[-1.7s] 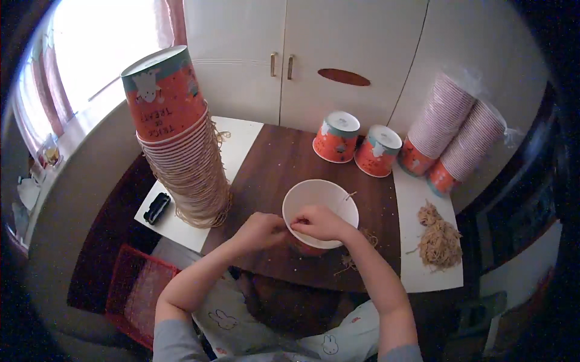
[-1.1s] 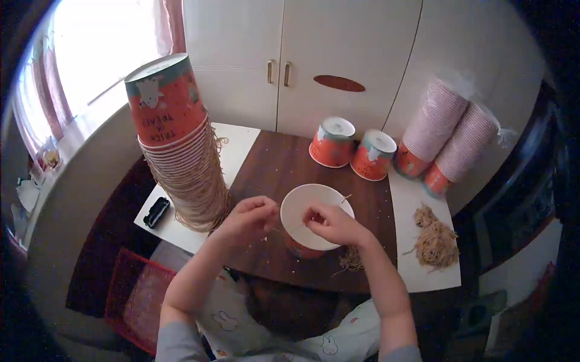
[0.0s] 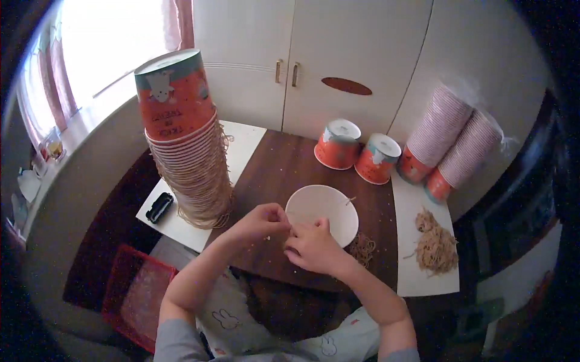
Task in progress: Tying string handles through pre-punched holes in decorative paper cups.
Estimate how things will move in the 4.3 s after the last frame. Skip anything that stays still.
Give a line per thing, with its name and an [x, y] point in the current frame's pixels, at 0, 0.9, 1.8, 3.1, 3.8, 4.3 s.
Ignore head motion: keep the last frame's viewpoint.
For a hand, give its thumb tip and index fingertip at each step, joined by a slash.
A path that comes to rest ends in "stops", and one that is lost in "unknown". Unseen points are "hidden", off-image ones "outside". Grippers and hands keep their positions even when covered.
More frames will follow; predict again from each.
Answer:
piece of twine: [295, 220] [292, 231] [292, 226] stops
right hand: [292, 250]/[294, 246] [296, 227]/[306, 219] [295, 227]/[304, 218] [295, 231]/[301, 220] [302, 222]/[305, 219] [300, 227]/[303, 225]

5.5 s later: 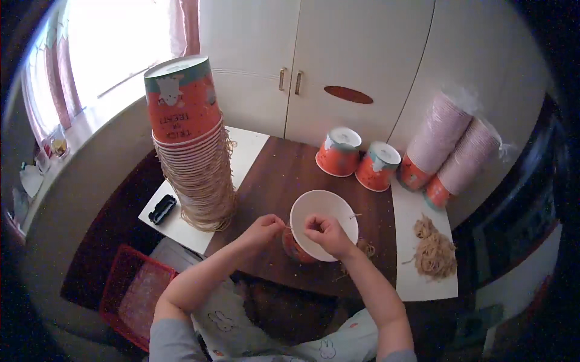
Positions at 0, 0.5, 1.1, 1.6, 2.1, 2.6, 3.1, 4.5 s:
orange Halloween paper cup: [321, 226] [316, 229] [314, 228] [314, 230] [313, 228] [317, 230] [244, 25] [172, 94]
piece of twine: [295, 227] [300, 225] [308, 218] [309, 214] [317, 213] [319, 219] [232, 160] hidden
left hand: [283, 224]/[283, 227] [292, 229]/[293, 221] [289, 241]/[285, 236] [289, 239]/[288, 232] [283, 232]/[282, 230] [283, 212]/[282, 219] [209, 110]/[205, 109] [206, 82]/[198, 59]
right hand: [304, 231]/[303, 228] [302, 226]/[302, 226] [321, 206]/[326, 192] [330, 201]/[336, 189] [344, 194]/[349, 187] [339, 205]/[341, 200] [280, 224]/[264, 218] [296, 298]/[287, 284]

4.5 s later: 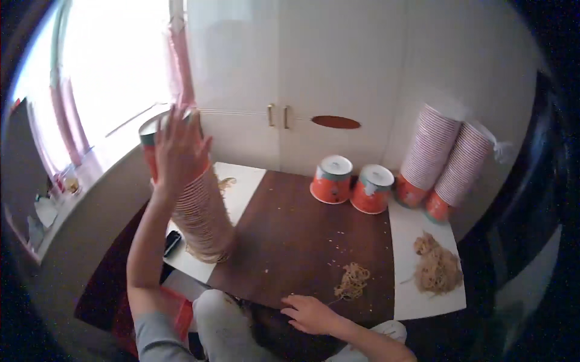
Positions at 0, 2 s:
orange Halloween paper cup: [172, 145] [185, 149]
orange Halloween paper cup: [332, 179] [330, 264]
left hand: [200, 133]/[190, 113] [298, 254]/[300, 236]
right hand: [293, 322]/[284, 309] [362, 268]/[364, 243]

